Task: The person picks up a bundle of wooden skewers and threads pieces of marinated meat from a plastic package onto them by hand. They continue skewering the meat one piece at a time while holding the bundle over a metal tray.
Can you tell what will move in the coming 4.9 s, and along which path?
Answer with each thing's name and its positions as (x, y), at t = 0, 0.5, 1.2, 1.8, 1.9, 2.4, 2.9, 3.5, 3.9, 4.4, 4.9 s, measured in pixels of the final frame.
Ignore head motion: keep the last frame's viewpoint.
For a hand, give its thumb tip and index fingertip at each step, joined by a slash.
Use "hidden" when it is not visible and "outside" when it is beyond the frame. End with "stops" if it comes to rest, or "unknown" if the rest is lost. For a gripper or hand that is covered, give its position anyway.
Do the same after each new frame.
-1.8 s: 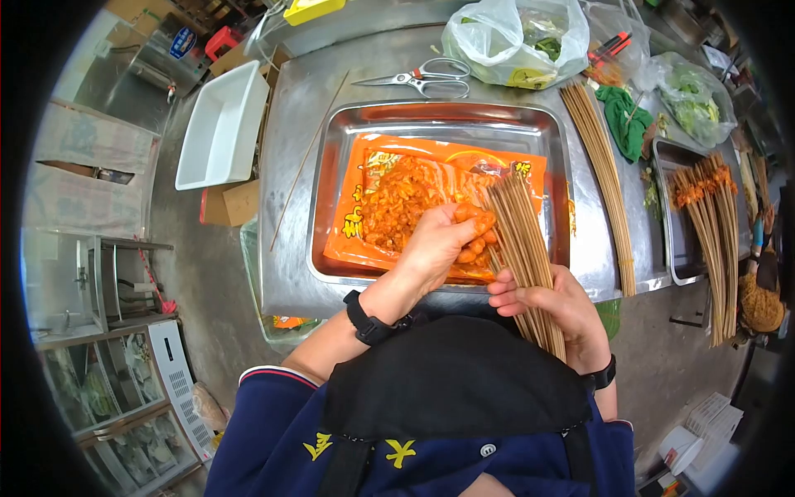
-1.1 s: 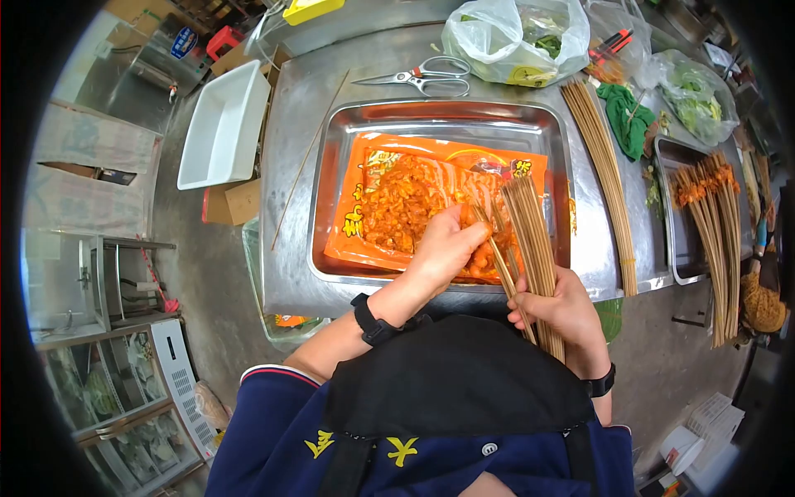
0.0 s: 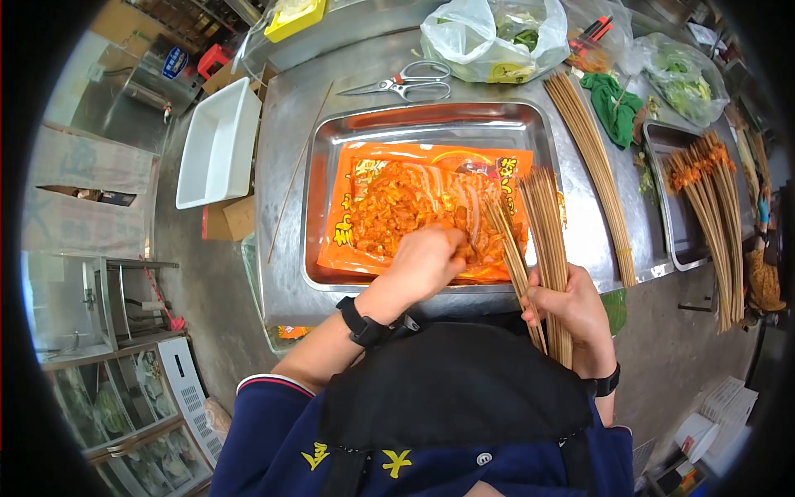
bundle of wooden skewers: (550, 263) (521, 263) (524, 264) (523, 264) (520, 263) (522, 264) (541, 259) stops
marinated meat piece: (455, 239) (433, 215) (471, 238) (485, 243) hidden hidden hidden hidden hidden hidden hidden
left hand: (455, 257)/(461, 245) (436, 210)/(452, 216) (461, 233)/(472, 233) (468, 223)/(470, 227) (466, 223)/(473, 226) (467, 232)/(479, 231) (410, 223)/(410, 218) (446, 244)/(447, 229) (442, 246)/(445, 235) (455, 256)/(458, 244) (469, 248)/(463, 238)
right hand: (532, 292)/(532, 282) (505, 302)/(506, 294) (508, 300)/(507, 293) (511, 292)/(499, 278) (509, 293)/(497, 281) (506, 290)/(497, 281) (523, 284)/(524, 276) (520, 289)/(520, 280) stops

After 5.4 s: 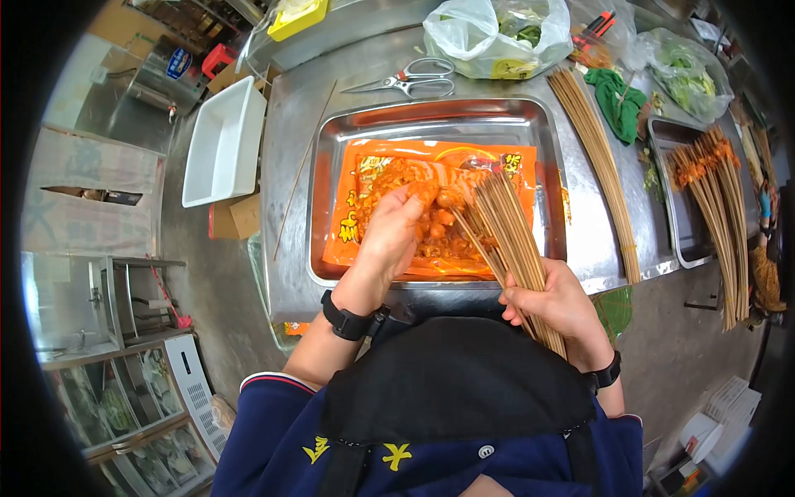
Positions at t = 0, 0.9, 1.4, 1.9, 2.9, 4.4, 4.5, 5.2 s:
bundle of wooden skewers: (522, 260) (523, 261) (535, 262) (552, 259) (531, 260) (531, 261) (540, 261) (519, 261)
marinated meat piece: (429, 193) (463, 217) (498, 240) (517, 235) (494, 242) (499, 243) (509, 240) hidden
marinated meat piece: hidden hidden hidden (462, 205) (444, 192) (482, 240) (486, 240) (490, 235)
left hand: (429, 186)/(446, 188) (453, 214)/(467, 210) (474, 231)/(479, 230) (467, 232)/(472, 217) (442, 188)/(458, 180) (477, 237)/(488, 228) (475, 237)/(486, 230) (479, 227)/(486, 227)
right hand: (508, 292)/(508, 287) (510, 293)/(508, 287) (522, 288)/(521, 280) (536, 285)/(535, 276) (518, 290)/(515, 285) (518, 290)/(515, 283) (523, 285)/(523, 272) (507, 289)/(498, 280)

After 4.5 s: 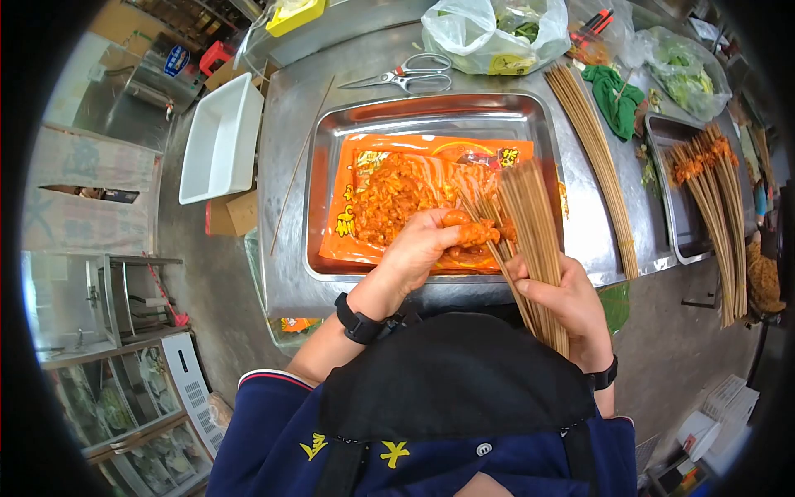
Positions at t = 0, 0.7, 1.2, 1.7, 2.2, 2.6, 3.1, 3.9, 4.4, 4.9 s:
bundle of wooden skewers: (538, 253) (516, 254) (524, 251) (520, 253) (530, 250) (524, 251) (513, 254) stops
marinated meat piece: hidden hidden hidden hidden hidden (405, 208) (413, 208) (419, 204) stops
left hand: (472, 230)/(483, 223) (477, 220)/(483, 220) (471, 218)/(480, 220) (461, 221)/(468, 224) (386, 213)/(389, 204) (408, 230)/(408, 218) (419, 217)/(420, 212) (416, 201)/(429, 192) (419, 203)/(432, 201) (413, 200)/(427, 191)
right hand: (521, 278)/(521, 265) (505, 281)/(495, 273) (509, 275)/(502, 264) (504, 276)/(504, 269) (514, 276)/(514, 270) (509, 279)/(509, 273) (500, 285)/(499, 279) stops

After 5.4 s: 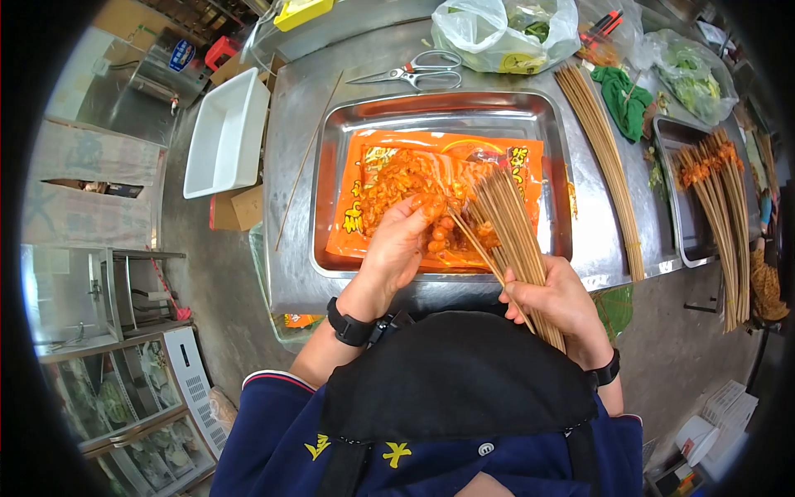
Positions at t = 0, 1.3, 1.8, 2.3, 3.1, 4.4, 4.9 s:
marinated meat piece: (432, 204) (438, 210) (474, 237) (490, 231) (497, 224) (496, 231) (490, 236)
left hand: (429, 197)/(446, 199) (435, 205)/(447, 202) (465, 228)/(477, 229) (496, 219)/(497, 214) (476, 220)/(480, 224) (453, 200)/(454, 186) (428, 185)/(444, 185)
right hand: (510, 287)/(506, 279) (510, 288)/(509, 280) (511, 285)/(510, 278) (517, 287)/(511, 277) (513, 270)/(512, 265) (510, 283)/(510, 278) (507, 287)/(505, 282)

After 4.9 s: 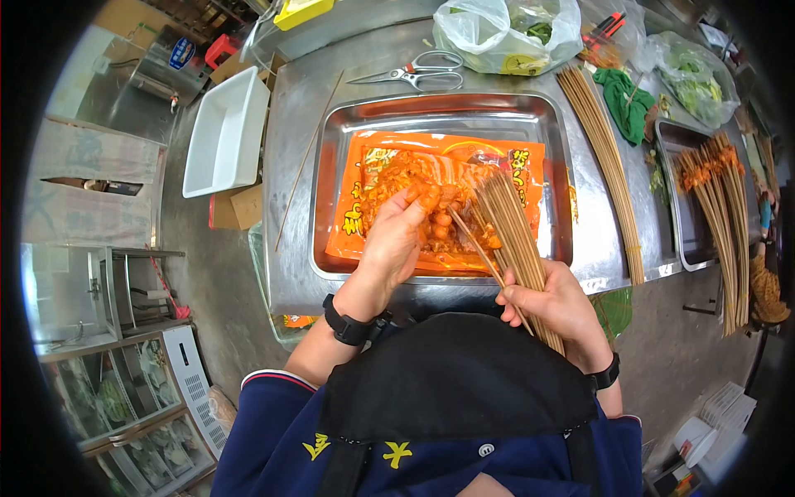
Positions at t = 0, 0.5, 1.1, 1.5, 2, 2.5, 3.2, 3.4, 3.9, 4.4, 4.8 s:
bundle of wooden skewers: (522, 260) (524, 259) (534, 255) (530, 258) (526, 255) (541, 252) (542, 253) (542, 251) (542, 248) (538, 249) (528, 251)
marinated meat piece: (491, 240) (493, 239) (507, 233) hidden hidden hidden hidden hidden hidden hidden hidden
marinated meat piece: (430, 196) (445, 203) (489, 232) (494, 231) hidden hidden hidden hidden hidden hidden hidden
left hand: (429, 189)/(445, 188) (439, 201)/(453, 196) (484, 230)/(497, 228) (496, 221)/(500, 218) (481, 220)/(483, 230) (434, 216)/(437, 203) (435, 226)/(434, 203) (412, 240)/(406, 223) (420, 272)/(428, 263) (432, 235)/(429, 222) (436, 216)/(443, 206)
right hand: (508, 291)/(505, 286) (510, 288)/(507, 283) (519, 281)/(516, 274) (516, 284)/(507, 274) (508, 281)/(500, 273) (523, 277)/(521, 272) (525, 279)/(523, 274) unknown

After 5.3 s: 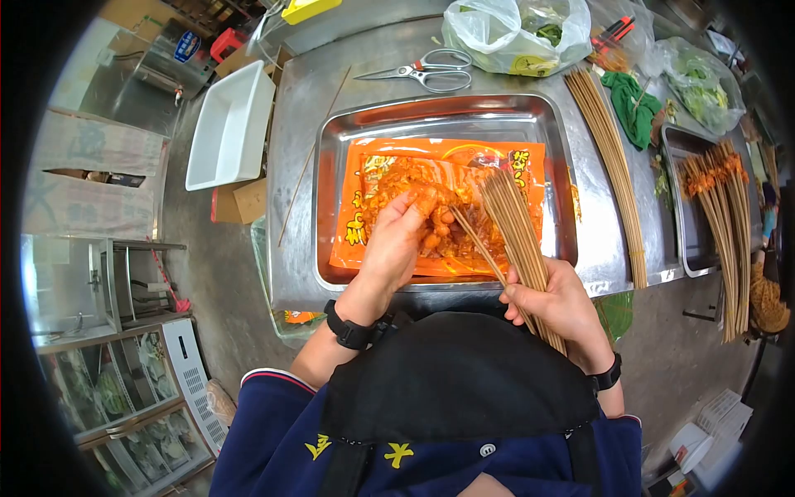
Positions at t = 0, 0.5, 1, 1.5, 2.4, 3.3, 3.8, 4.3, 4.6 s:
bundle of wooden skewers: (525, 258) (526, 260) (530, 260) (529, 260) (528, 261) (533, 260) (532, 259) (543, 256) (546, 258)
marinated meat piece: (430, 198) (435, 201) (439, 199) (434, 196) (436, 192) (440, 198) (455, 207) (496, 236) (503, 234)
left hand: (429, 196)/(446, 195) (430, 196)/(444, 197) (429, 193)/(445, 192) (424, 187)/(444, 184) (436, 186)/(455, 182) (444, 194)/(457, 191) (453, 204)/(467, 198) (491, 237)/(501, 229) (498, 233)/(504, 216)

